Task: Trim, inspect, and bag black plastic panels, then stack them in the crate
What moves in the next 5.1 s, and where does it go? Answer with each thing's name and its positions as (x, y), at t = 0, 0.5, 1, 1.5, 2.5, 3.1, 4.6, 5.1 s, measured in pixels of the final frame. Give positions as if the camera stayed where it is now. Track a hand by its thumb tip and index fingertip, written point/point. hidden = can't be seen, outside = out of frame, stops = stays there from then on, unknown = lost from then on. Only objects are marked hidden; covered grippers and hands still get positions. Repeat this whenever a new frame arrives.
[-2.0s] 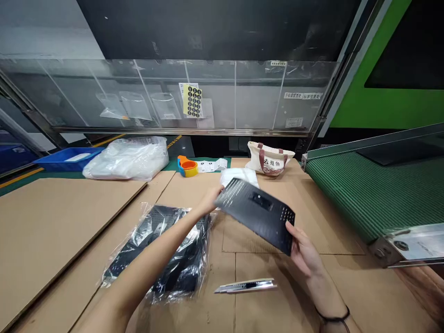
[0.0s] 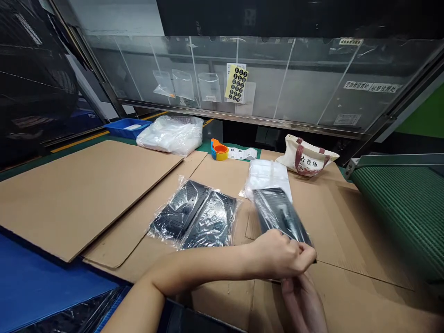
black perforated plastic panel: (281, 220) (308, 220) (313, 220) (260, 216) (181, 215) (178, 212) (173, 211) (173, 211)
clear plastic bag: (279, 216) (305, 214) (311, 218) (260, 217) (180, 217) (177, 214) (172, 212) (172, 212)
left hand: (297, 253)/(298, 251) (282, 243)/(275, 250) (292, 270)/(287, 273) (268, 255)/(268, 233) (177, 230)/(171, 233) (165, 225)/(158, 236) unknown
right hand: (288, 260)/(290, 258) (311, 250)/(304, 247) (307, 256)/(301, 256) (269, 260)/(265, 238) (252, 283)/(243, 272) (253, 281)/(244, 270) (430, 176)/outside outside

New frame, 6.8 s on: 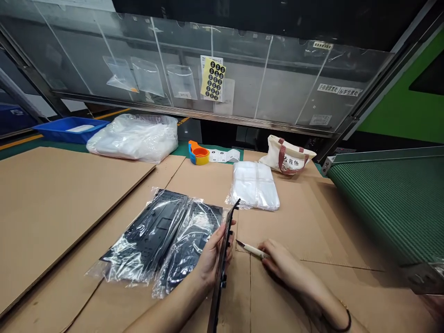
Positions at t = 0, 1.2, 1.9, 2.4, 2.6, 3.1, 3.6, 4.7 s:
black perforated plastic panel: (223, 268) (224, 264) (223, 265) (224, 264) (224, 265) (223, 264) (225, 266) (228, 216)
silver utility knife: (257, 253) (256, 223) (254, 221) (254, 221) (256, 223) (258, 222) (257, 223) (266, 260)
left hand: (226, 221)/(232, 223) (231, 226)/(235, 227) (231, 226)/(234, 227) (230, 226)/(236, 226) (230, 228)/(235, 229) (231, 230)/(238, 231) (232, 228)/(239, 231) (204, 218)/(204, 210)
right hand: (266, 257)/(259, 255) (260, 228)/(248, 225) (258, 229)/(249, 226) (260, 229)/(252, 226) (260, 234)/(251, 230) (265, 229)/(255, 224) (264, 231)/(254, 224) (272, 233)/(257, 234)

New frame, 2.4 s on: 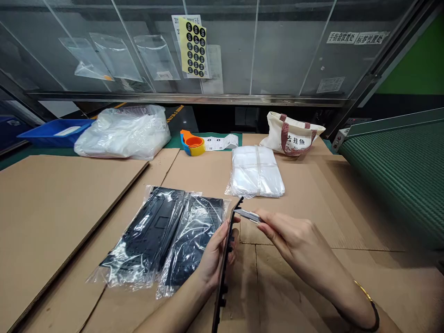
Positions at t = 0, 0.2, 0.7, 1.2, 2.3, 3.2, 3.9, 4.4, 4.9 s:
black perforated plastic panel: (224, 265) (225, 265) (221, 269) (223, 269) (224, 212) (262, 227) (265, 217) (263, 218) (262, 219)
silver utility knife: (253, 218) (255, 220) (257, 219) (256, 221) (271, 256) (274, 261) stops
left hand: (230, 221)/(237, 219) (230, 223)/(236, 222) (229, 227)/(238, 226) (231, 225)/(240, 225) (197, 217)/(198, 207) (215, 220)/(225, 226) (218, 216)/(220, 227) (218, 216)/(215, 218) (218, 213)/(214, 207)
right hand: (260, 227)/(252, 221) (261, 233)/(251, 226) (266, 227)/(255, 220) (265, 230)/(254, 219) (277, 226)/(260, 227) (301, 208)/(287, 209) (308, 206)/(290, 205) (322, 215)/(287, 211) (318, 219)/(288, 213)

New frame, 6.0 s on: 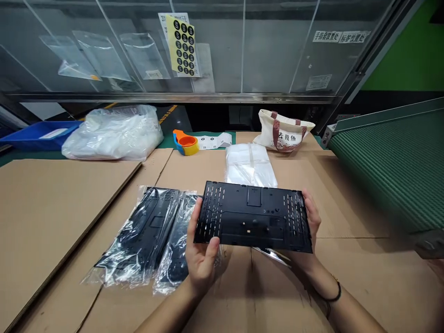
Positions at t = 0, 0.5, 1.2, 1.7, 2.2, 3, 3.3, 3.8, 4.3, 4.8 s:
black perforated plastic panel: (254, 216) (258, 215) (259, 214) (255, 212) (247, 212) (248, 209) (257, 197) (261, 194) stops
left hand: (215, 236)/(196, 207) (222, 240)/(194, 212) (227, 243)/(200, 209) (221, 233)/(199, 204) (217, 228)/(193, 201) (221, 223)/(191, 201) (208, 225)/(202, 197) (183, 210)/(220, 193) (185, 209)/(222, 194) (197, 219)/(222, 195)

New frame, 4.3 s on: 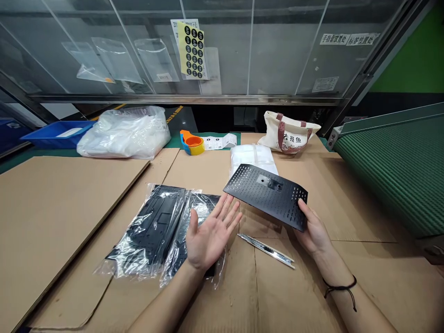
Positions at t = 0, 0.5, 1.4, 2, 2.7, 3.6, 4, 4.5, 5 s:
left hand: (192, 206)/(228, 193) (203, 215)/(228, 193) (208, 228)/(227, 193) (208, 228)/(227, 193) (208, 227)/(227, 194) (208, 223)/(218, 208) (207, 224)/(219, 212) stops

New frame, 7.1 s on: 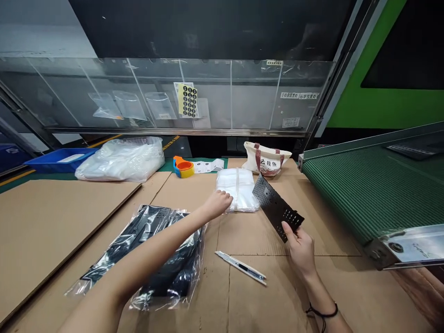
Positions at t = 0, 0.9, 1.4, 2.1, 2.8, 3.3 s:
black perforated plastic panel: (277, 208) (274, 207) (254, 215) (241, 270) (258, 251) (260, 246)
clear plastic bag: (236, 190) (234, 191) (233, 191) (225, 204) (232, 202) (243, 221)
left hand: (226, 204)/(227, 205) (231, 196)/(226, 198) (226, 176)/(226, 181) (224, 195)/(212, 205) (232, 212)/(229, 216) (248, 241)/(238, 246)
right hand: (284, 224)/(281, 224) (282, 227)/(276, 224) (264, 234)/(265, 246) (277, 265)/(264, 265) (258, 294)/(258, 291) (252, 293)/(253, 288)

